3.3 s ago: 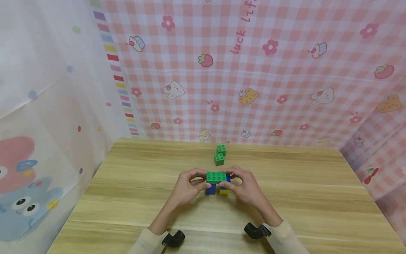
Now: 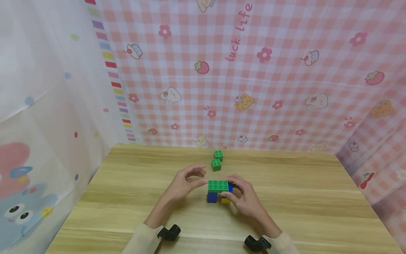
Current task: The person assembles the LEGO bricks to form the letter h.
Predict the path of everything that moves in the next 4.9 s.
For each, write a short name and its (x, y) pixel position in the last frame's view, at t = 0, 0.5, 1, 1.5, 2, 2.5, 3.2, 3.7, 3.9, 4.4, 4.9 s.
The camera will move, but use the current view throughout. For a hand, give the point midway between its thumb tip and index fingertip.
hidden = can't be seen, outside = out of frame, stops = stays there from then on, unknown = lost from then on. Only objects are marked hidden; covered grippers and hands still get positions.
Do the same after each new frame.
small green 2x2 brick: (216, 165) (216, 165) (216, 165) (216, 164) (217, 164) (215, 165) (210, 167) (208, 169) (207, 170) stops
left hand: (205, 171) (208, 162) (213, 161) (216, 160) (216, 161) (215, 162) (210, 164) (208, 166) (208, 167) (205, 168) (205, 169)

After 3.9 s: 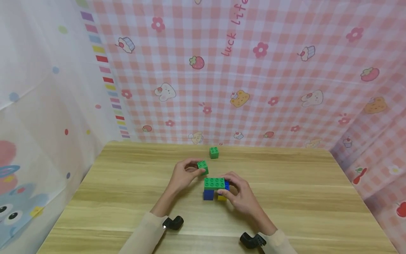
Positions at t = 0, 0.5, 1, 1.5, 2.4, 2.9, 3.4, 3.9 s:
small green 2x2 brick: (202, 167) (201, 168) (200, 169) (202, 170) (208, 176) (209, 178) stops
left hand: (203, 164) (201, 165) (200, 166) (202, 166) (208, 172) (210, 174) stops

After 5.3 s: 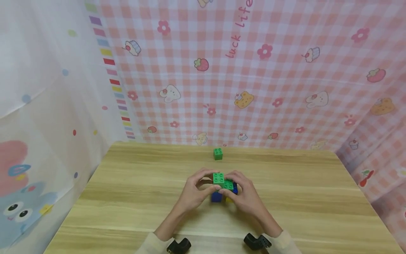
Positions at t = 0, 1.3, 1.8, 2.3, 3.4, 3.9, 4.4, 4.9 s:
left hand: (217, 176) (205, 155) (208, 153) (210, 151) (217, 151) (215, 151) (215, 153) (212, 155)

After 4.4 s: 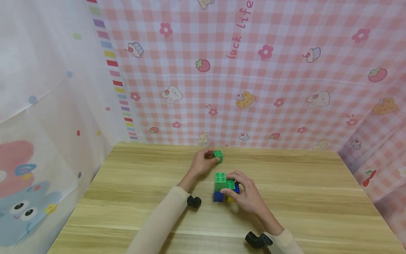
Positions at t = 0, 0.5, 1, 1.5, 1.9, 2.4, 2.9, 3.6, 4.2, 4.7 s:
small green 2x2 brick: (218, 156) (215, 159) (212, 160) (211, 163) (208, 165) (206, 167) (205, 167) (210, 166) (217, 167) (220, 171)
left hand: (216, 153) (214, 156) (211, 158) (209, 161) (207, 162) (205, 164) (204, 164) (208, 163) (215, 165) (219, 168)

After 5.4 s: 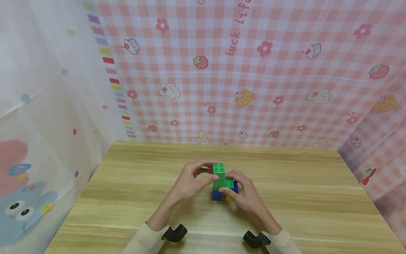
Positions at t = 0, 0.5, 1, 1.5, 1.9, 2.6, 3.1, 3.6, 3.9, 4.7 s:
left hand: (218, 168) (218, 169) (218, 170) (217, 169) (217, 169) (216, 179) (215, 182) (215, 183) (215, 183) (214, 179)
right hand: (218, 181) (218, 181) (218, 181) (218, 181) (218, 182) (225, 181) (227, 185) (228, 185) (228, 185) (227, 181)

